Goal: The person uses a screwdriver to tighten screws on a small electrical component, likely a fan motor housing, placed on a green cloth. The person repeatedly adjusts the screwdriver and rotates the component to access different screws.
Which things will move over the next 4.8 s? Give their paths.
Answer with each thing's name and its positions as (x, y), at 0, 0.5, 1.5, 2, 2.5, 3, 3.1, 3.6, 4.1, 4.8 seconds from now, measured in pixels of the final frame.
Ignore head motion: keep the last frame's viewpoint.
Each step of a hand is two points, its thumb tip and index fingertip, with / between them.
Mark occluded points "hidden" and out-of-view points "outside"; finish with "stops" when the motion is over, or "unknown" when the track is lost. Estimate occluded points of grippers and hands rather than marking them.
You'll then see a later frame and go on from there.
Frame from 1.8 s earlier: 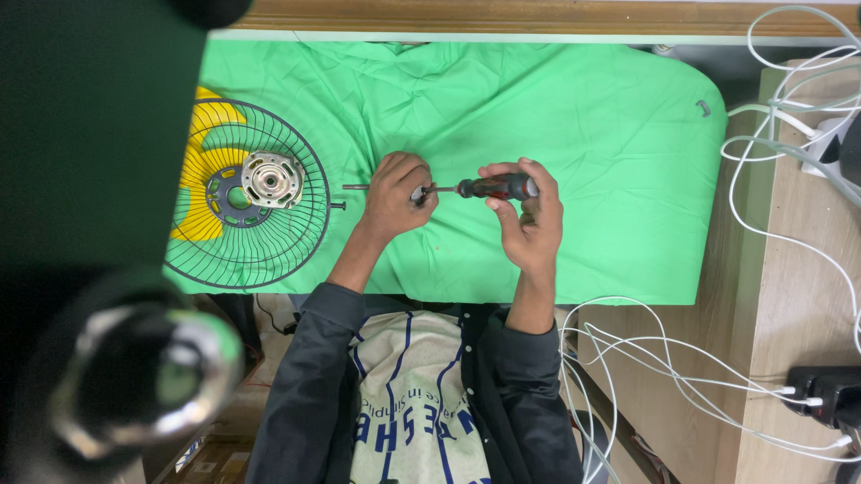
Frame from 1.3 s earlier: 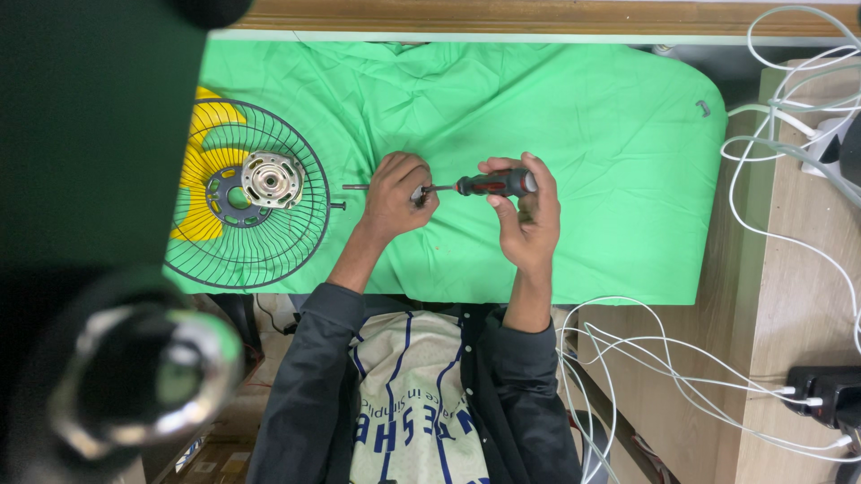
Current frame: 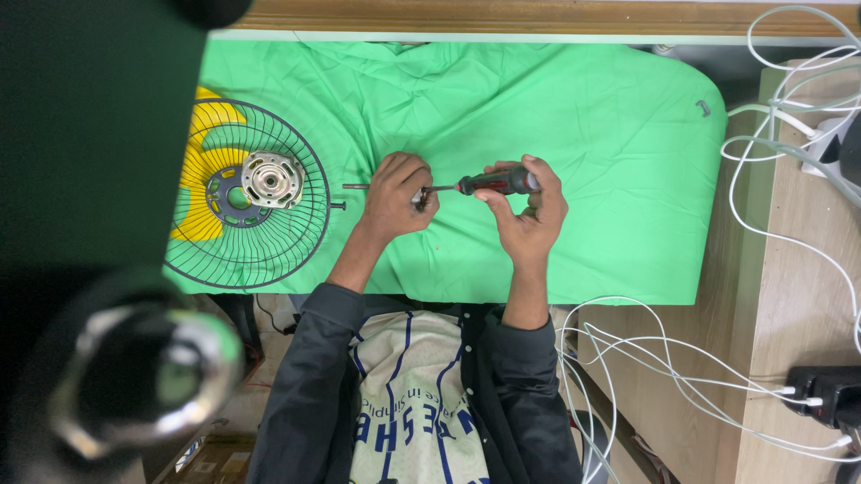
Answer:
right hand: (477, 193)/(523, 157) (484, 189)/(535, 152) (493, 192)/(535, 153) (493, 194)/(535, 148) (488, 196)/(538, 153) (485, 191)/(536, 157) (491, 197)/(534, 156) (484, 189)/(535, 154) (477, 195)/(526, 169) (467, 199)/(511, 182)

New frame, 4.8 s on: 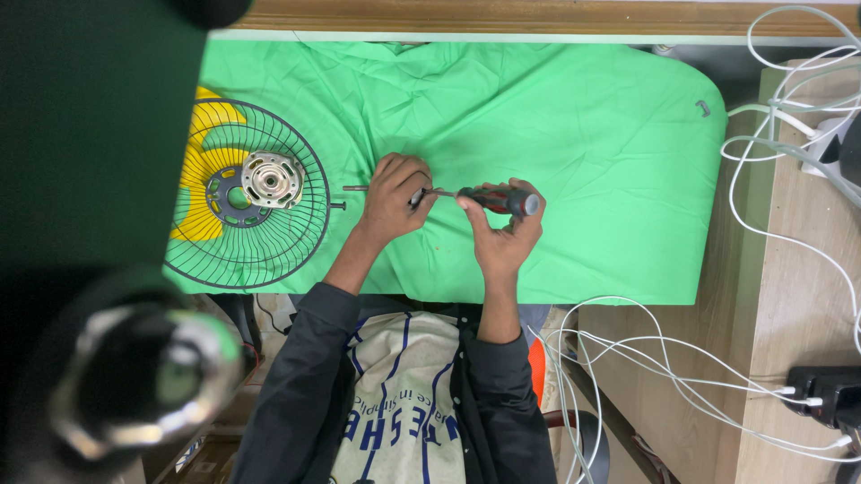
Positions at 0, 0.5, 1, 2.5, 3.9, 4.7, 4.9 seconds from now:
red and black screwdriver: (487, 198) (490, 195) (500, 195) (497, 207) (484, 203) (506, 187) (506, 188)
right hand: (466, 199)/(510, 182) (485, 201)/(542, 170) (499, 204)/(553, 172) (490, 211)/(552, 191) (477, 212)/(512, 187) (521, 185)/(555, 166) (522, 190)/(565, 167)

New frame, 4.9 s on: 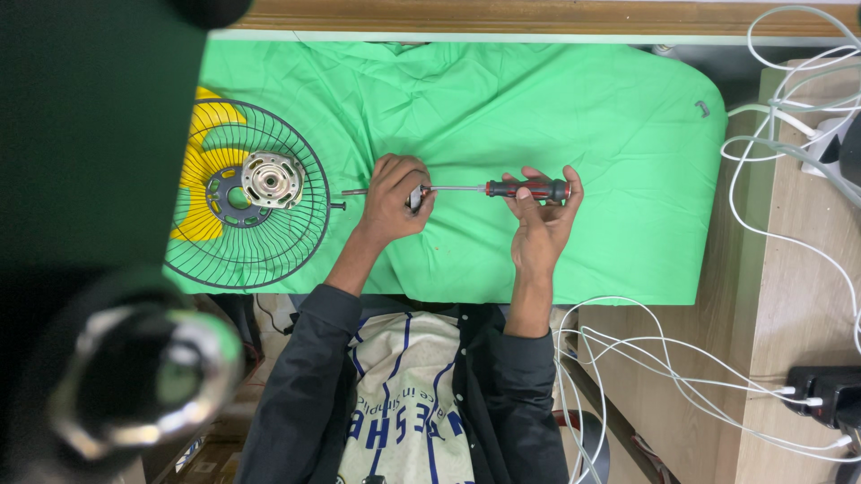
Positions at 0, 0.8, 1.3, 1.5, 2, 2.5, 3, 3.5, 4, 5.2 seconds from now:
red and black screwdriver: (506, 188) (516, 204) (492, 192) (468, 196) (445, 204) (456, 202) (446, 202) (497, 177) (500, 185) (506, 166)
right hand: (521, 190)/(565, 167) (511, 206)/(571, 193) (493, 179)/(502, 152) (465, 182)/(477, 157) (434, 200)/(455, 163) (441, 200)/(469, 167) (437, 201)/(450, 169) (483, 178)/(539, 149) (483, 187)/(574, 164) (492, 165)/(577, 142)

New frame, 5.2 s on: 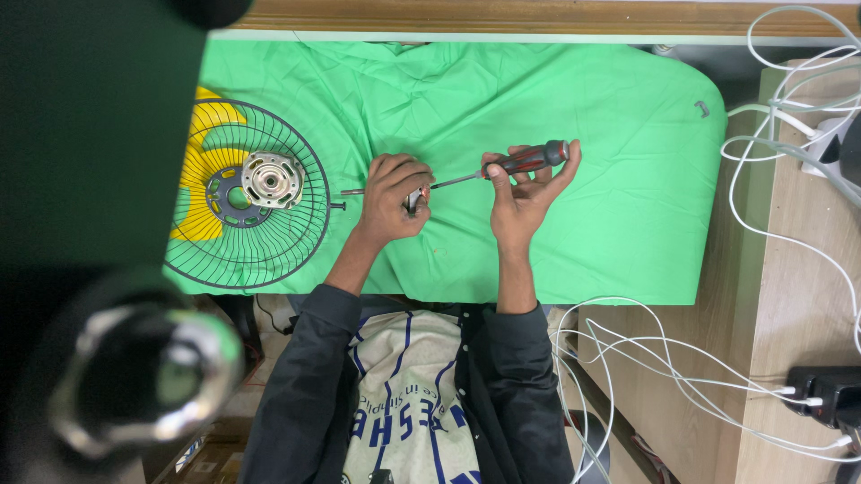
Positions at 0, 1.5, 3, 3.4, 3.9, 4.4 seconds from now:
left hand: (418, 201)/(428, 183) (421, 199)/(426, 183) (420, 198)/(426, 185) (420, 199)/(427, 184) (432, 189)/(428, 184) (432, 189)/(428, 184)
right hand: (492, 165)/(577, 142) (525, 175)/(563, 146) (514, 175)/(556, 158) (519, 186)/(569, 150) (511, 179)/(567, 145) (497, 179)/(552, 141)

